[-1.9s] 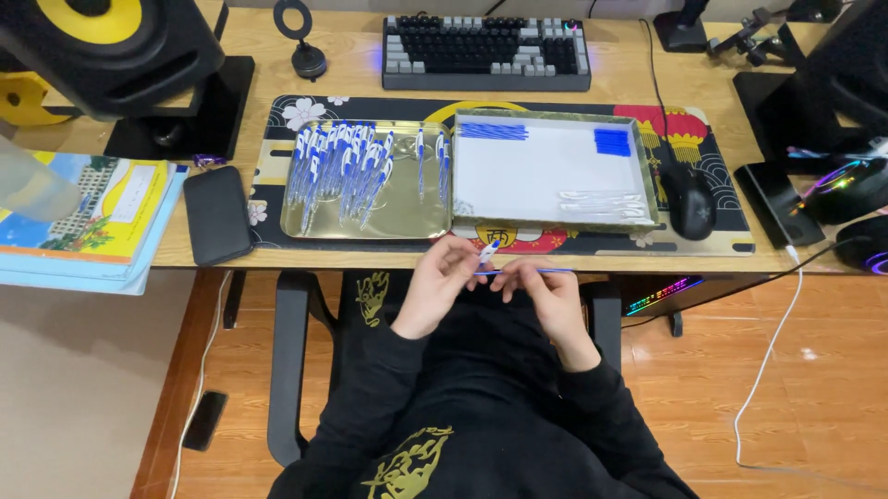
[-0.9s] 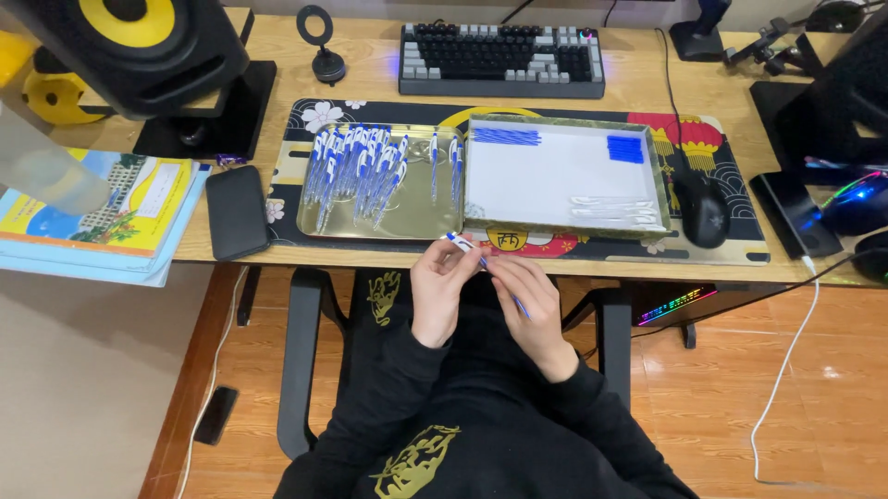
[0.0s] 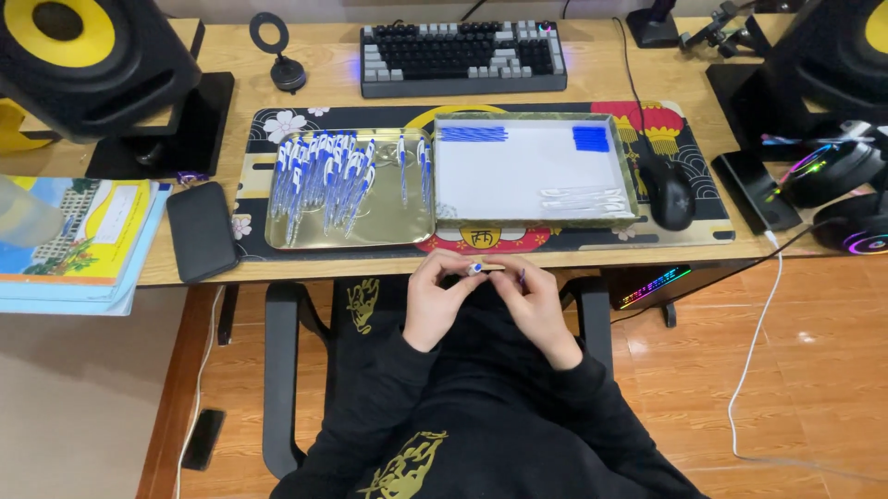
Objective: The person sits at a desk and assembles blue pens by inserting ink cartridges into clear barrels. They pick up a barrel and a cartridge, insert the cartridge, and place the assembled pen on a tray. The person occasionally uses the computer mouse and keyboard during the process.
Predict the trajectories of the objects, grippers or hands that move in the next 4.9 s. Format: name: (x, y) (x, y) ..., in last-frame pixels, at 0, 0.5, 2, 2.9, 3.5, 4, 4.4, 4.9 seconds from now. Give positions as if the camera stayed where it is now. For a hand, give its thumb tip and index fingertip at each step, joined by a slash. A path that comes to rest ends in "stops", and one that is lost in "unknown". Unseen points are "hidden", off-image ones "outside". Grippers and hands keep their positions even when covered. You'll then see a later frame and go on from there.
thin blue ink cartridge: (516, 276) (538, 273) hidden (514, 222) (505, 204) (480, 178) (455, 194) (494, 153)
clear-barrel pen with blue and white top: (476, 269) (482, 274) (481, 292) (471, 216) (492, 163) (458, 163) (436, 170) hidden
blue ink cartridge: hidden hidden hidden hidden (463, 228) (429, 205) (432, 217) (460, 136)
left hand: (484, 276)/(469, 264) (493, 281)/(477, 269) (481, 269)/(481, 257) (461, 256)/(468, 256) (449, 250)/(455, 249) (421, 239)/(431, 237) (423, 240)/(442, 230) (426, 240)/(447, 232)
right hand: (491, 273)/(484, 256) (491, 269)/(494, 259) (516, 207)/(508, 203) (464, 232)/(466, 225) (466, 200)/(461, 203) (464, 190)/(469, 189) (426, 215)/(420, 204) (474, 147)/(481, 139)

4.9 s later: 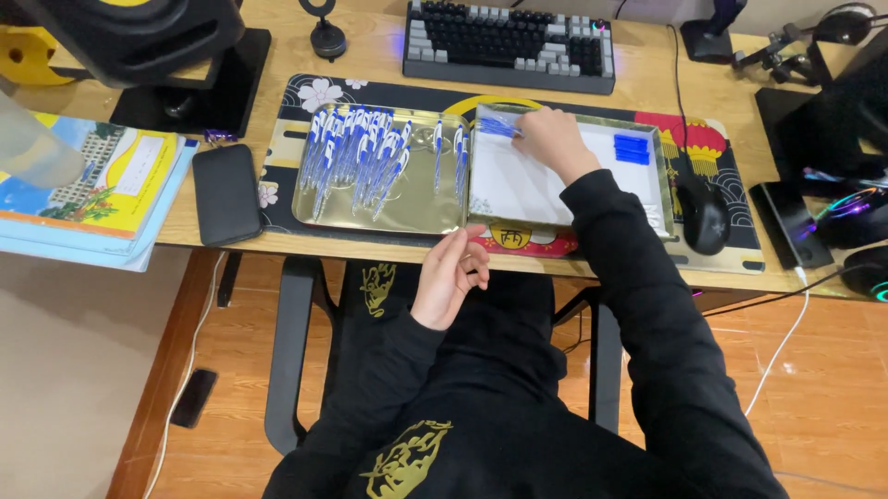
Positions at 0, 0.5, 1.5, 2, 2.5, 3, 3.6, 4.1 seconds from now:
thin blue ink cartridge: (544, 154) (579, 122) hidden hidden (627, 182) (635, 172) (547, 252) (547, 275)
clear-barrel pen with blue and white top: hidden hidden (620, 172) (614, 167) (615, 198) stops
clear-barrel pen with blue and white top: (437, 152) (437, 152) (437, 152) (437, 152) (437, 152) (435, 140) (494, 228) (491, 253)
left hand: (461, 234)/(482, 228) (467, 238)/(486, 233) (461, 232)/(479, 232) (460, 233)/(479, 233) (432, 205)/(449, 203) (455, 159)/(452, 149) (495, 250)/(494, 214) (488, 256)/(491, 244)
right hand: (512, 142)/(520, 134) (572, 134)/(569, 133) (623, 173)/(619, 177) (620, 167)/(616, 171) (618, 186)/(619, 183) (623, 177)/(626, 172) (545, 247)/(523, 259) (523, 270)/(509, 264)

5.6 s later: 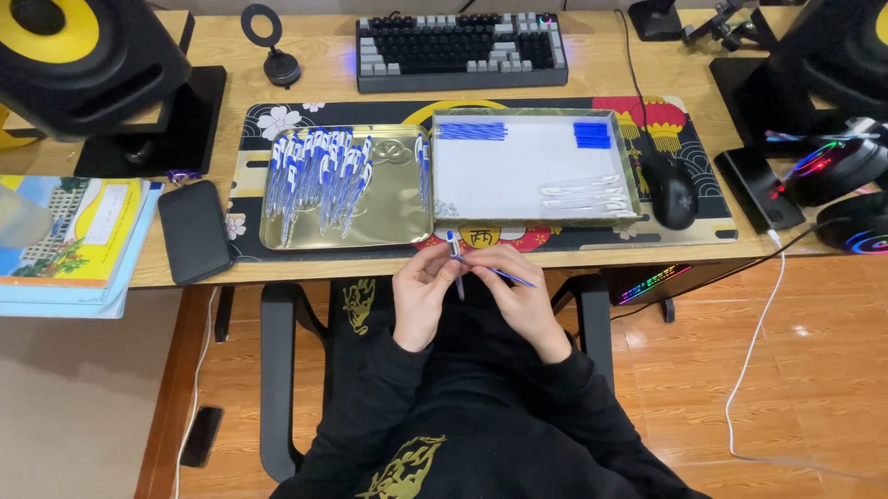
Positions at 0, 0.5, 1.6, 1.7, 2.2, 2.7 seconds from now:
thin blue ink cartridge: (502, 273) (515, 273) (593, 218) (617, 150) (606, 129) (597, 112)
clear-barrel pen with blue and white top: (457, 263) (466, 268) (482, 283) (489, 278) (495, 274) (490, 283)
small blue pen plunger: hidden hidden (540, 220) (588, 143) (588, 131) hidden
left hand: (455, 262)/(451, 244) (467, 270)/(464, 253) (489, 282)/(489, 264) (492, 284)/(492, 265) (495, 285)/(499, 266) (498, 286)/(503, 257)
right hand: (473, 266)/(465, 262) (479, 270)/(475, 268) (542, 206)/(544, 204) (564, 143)/(570, 133) (580, 130)/(587, 128) (577, 116)/(574, 120)

